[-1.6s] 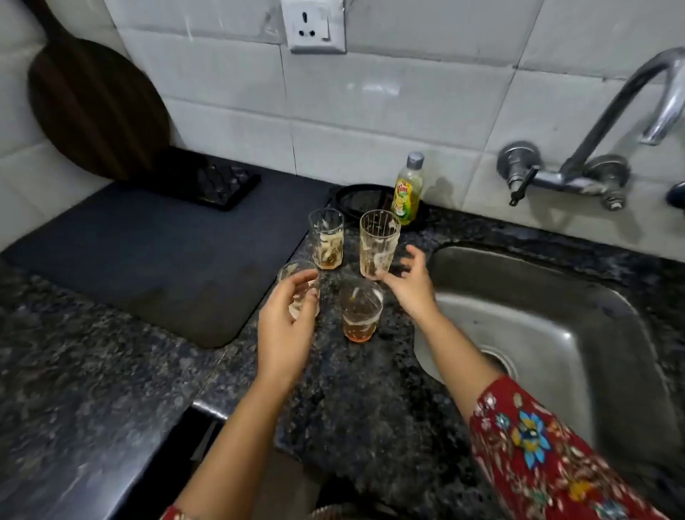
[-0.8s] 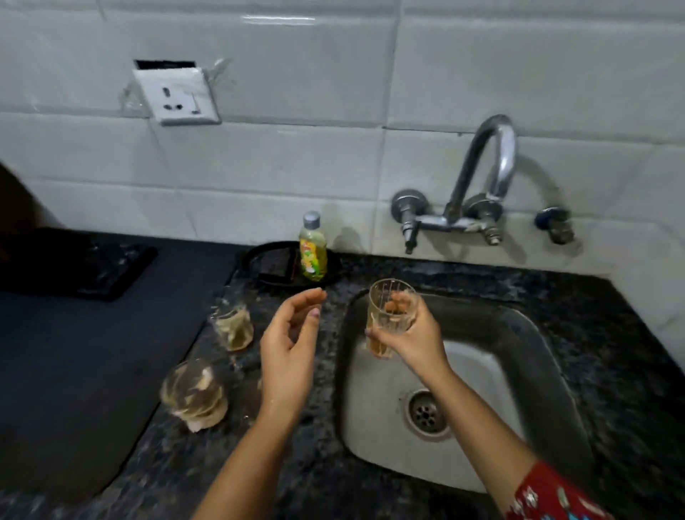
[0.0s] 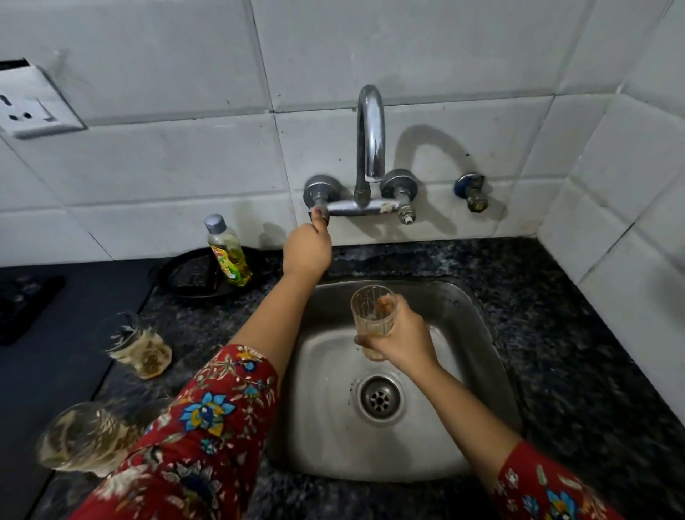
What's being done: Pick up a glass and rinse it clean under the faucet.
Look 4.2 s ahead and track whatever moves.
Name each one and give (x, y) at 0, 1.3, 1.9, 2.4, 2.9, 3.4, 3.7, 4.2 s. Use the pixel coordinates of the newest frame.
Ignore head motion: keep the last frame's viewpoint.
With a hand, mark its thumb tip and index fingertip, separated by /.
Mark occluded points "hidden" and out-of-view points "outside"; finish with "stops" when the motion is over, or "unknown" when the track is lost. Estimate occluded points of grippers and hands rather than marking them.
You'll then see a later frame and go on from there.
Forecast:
ribbed clear drinking glass: (375, 321) (356, 347) (361, 347) (367, 335) (364, 335) (365, 342) stops
left hand: (319, 205)/(326, 251) (353, 370)/(363, 332) (371, 370)/(372, 331) (381, 357)/(378, 330) (381, 351)/(375, 327) (375, 367)/(374, 330) (384, 361)/(380, 328) (376, 372)/(368, 337)

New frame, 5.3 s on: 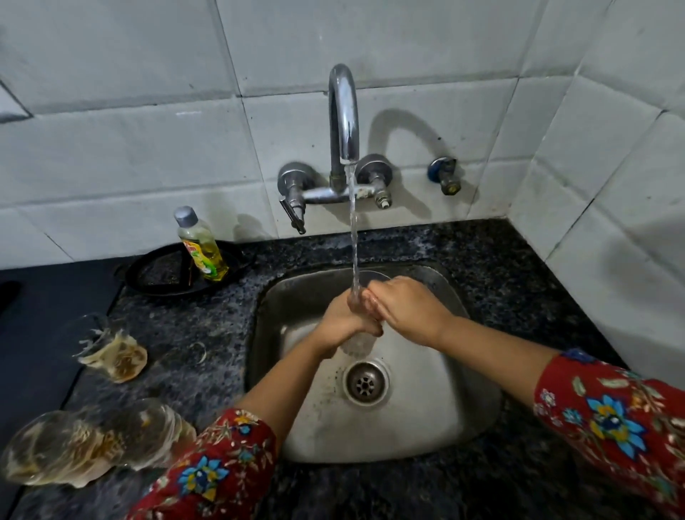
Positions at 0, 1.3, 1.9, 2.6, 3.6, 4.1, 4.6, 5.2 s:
ribbed clear drinking glass: (361, 325) (349, 294) (354, 288) (344, 296) (342, 332) (339, 333) (340, 293) (354, 302)
left hand: (382, 334)/(379, 311) (373, 299)/(360, 285) (375, 299)/(358, 269) (360, 323)/(356, 280) (363, 345)/(350, 306) (325, 307)/(356, 318) (331, 271)/(362, 283) (353, 265)/(359, 279)
right hand: (363, 295)/(372, 301) (340, 267)/(352, 277) (344, 272)/(345, 290) (366, 304)/(354, 314) (363, 327)/(339, 333) (349, 309)/(339, 312) (333, 295)/(347, 262) (356, 342)/(367, 320)

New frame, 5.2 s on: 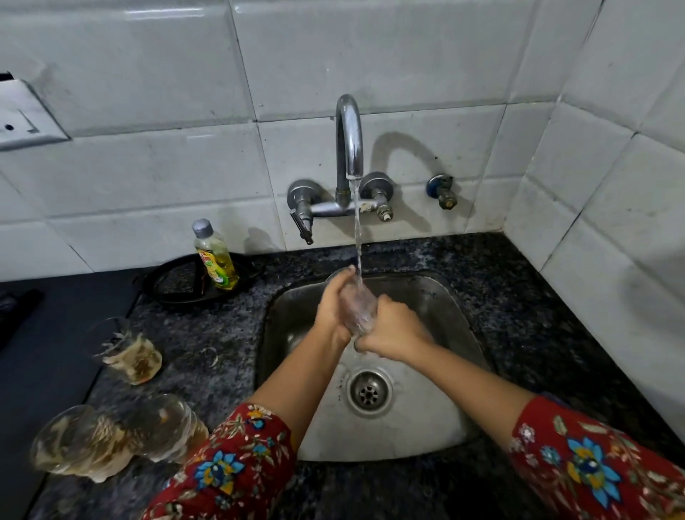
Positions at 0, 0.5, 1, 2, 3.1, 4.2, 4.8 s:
ribbed clear drinking glass: (359, 307) (358, 297) (356, 300) (348, 325) (343, 298) (360, 317) (314, 331)
left hand: (358, 272)/(363, 285) (351, 257)/(359, 270) (346, 266)/(358, 278) (323, 275)/(339, 277) (321, 283)/(344, 295) (376, 333)/(364, 291) (328, 353)/(339, 318)
right hand: (361, 343)/(371, 323) (345, 316)/(345, 314) (338, 315)/(341, 314) (340, 355)/(345, 312) (338, 316)/(364, 281) (352, 351)/(357, 304) (383, 346)/(366, 333)

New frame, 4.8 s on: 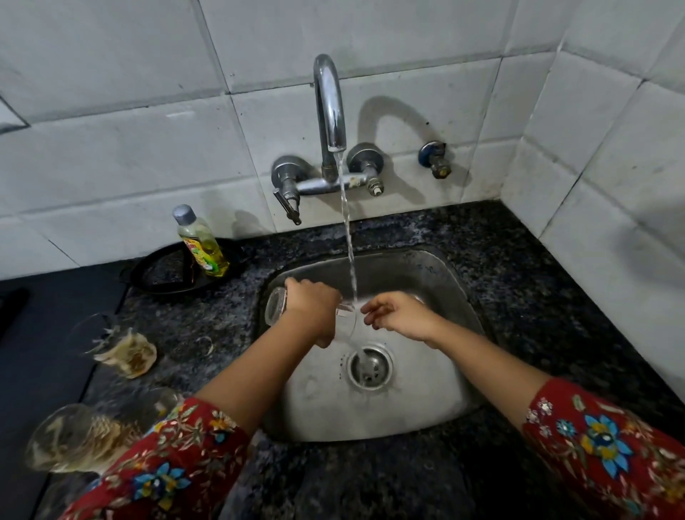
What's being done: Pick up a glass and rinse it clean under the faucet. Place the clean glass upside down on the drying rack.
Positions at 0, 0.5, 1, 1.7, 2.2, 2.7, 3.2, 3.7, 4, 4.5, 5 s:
ribbed clear drinking glass: (308, 314) (349, 280) (348, 278) (378, 280) (377, 298) (406, 304) (381, 314) (86, 309) outside outside outside
left hand: (324, 335)/(334, 299) (360, 310)/(363, 267) (366, 294)/(347, 267) (299, 201)/(261, 188) (305, 240)/(282, 211) (337, 334)/(338, 328) (318, 326)/(323, 318) (1, 287)/(12, 281) outside outside outside
right hand: (379, 325)/(362, 313) (371, 297)/(368, 303) (360, 289)/(336, 259) (358, 299)/(372, 258) (362, 320)/(360, 274) (399, 321)/(369, 296) (356, 345)/(349, 297) (33, 329)/(45, 284) outside outside outside

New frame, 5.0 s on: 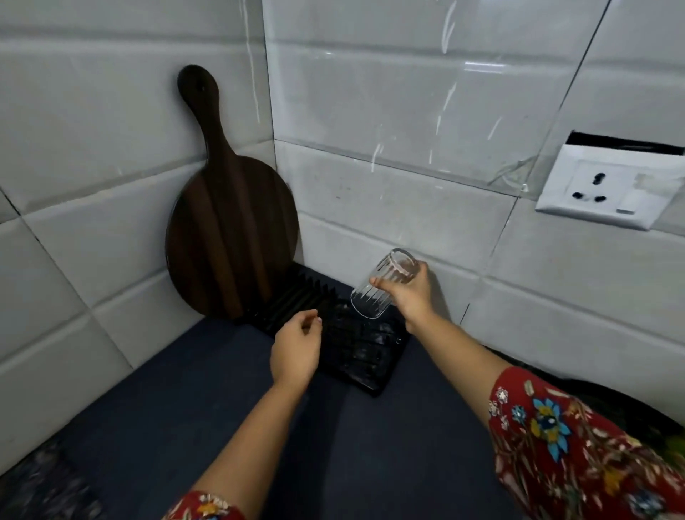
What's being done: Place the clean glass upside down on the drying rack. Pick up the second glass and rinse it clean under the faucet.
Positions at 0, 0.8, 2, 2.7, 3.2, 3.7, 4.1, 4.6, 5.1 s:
ribbed clear drinking glass: (383, 283) (345, 287) (360, 306) (360, 306) (360, 306) (360, 306) hidden hidden hidden
left hand: (316, 316)/(317, 308) (309, 327)/(309, 317) outside outside outside outside outside outside outside
right hand: (367, 282)/(399, 264) (327, 287)/(351, 261) outside outside outside/(615, 513) outside outside outside outside

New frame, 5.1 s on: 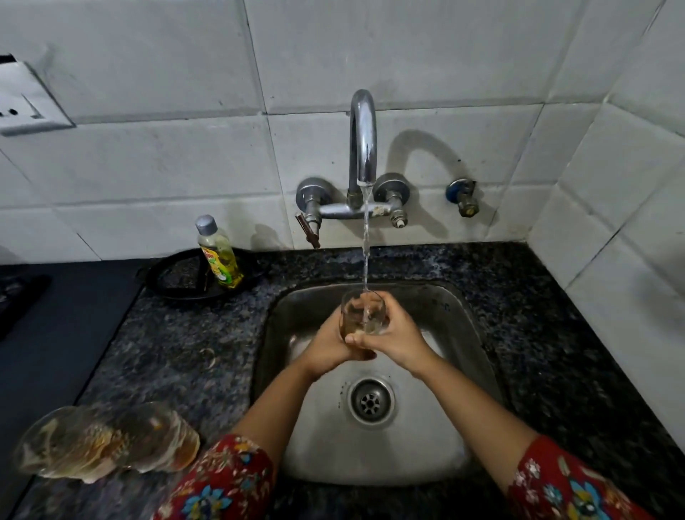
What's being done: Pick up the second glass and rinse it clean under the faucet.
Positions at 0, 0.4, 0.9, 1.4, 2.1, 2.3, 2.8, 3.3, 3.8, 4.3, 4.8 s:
clear faceted drinking glass: (364, 318) (353, 335) (361, 333) (357, 345) (354, 338) (361, 337) (345, 351) (352, 346) (361, 319) (369, 345) (363, 332)
left hand: (369, 358)/(371, 314) (359, 363)/(364, 320) (366, 345)/(366, 323) (364, 368)/(370, 335) (368, 360)/(368, 331) (373, 353)/(372, 334) (354, 380)/(345, 338) (339, 322)/(369, 333) (382, 317)/(356, 311) (375, 339)/(388, 320) (385, 321)/(384, 315)
right hand: (348, 342)/(359, 299) (367, 347)/(356, 346) (368, 353)/(362, 350) (376, 343)/(374, 348) (378, 338)/(373, 341) (376, 351)/(369, 350) (349, 346)/(340, 337) (363, 342)/(352, 330) (356, 366)/(381, 315) (360, 377)/(346, 359) (359, 299)/(360, 304)

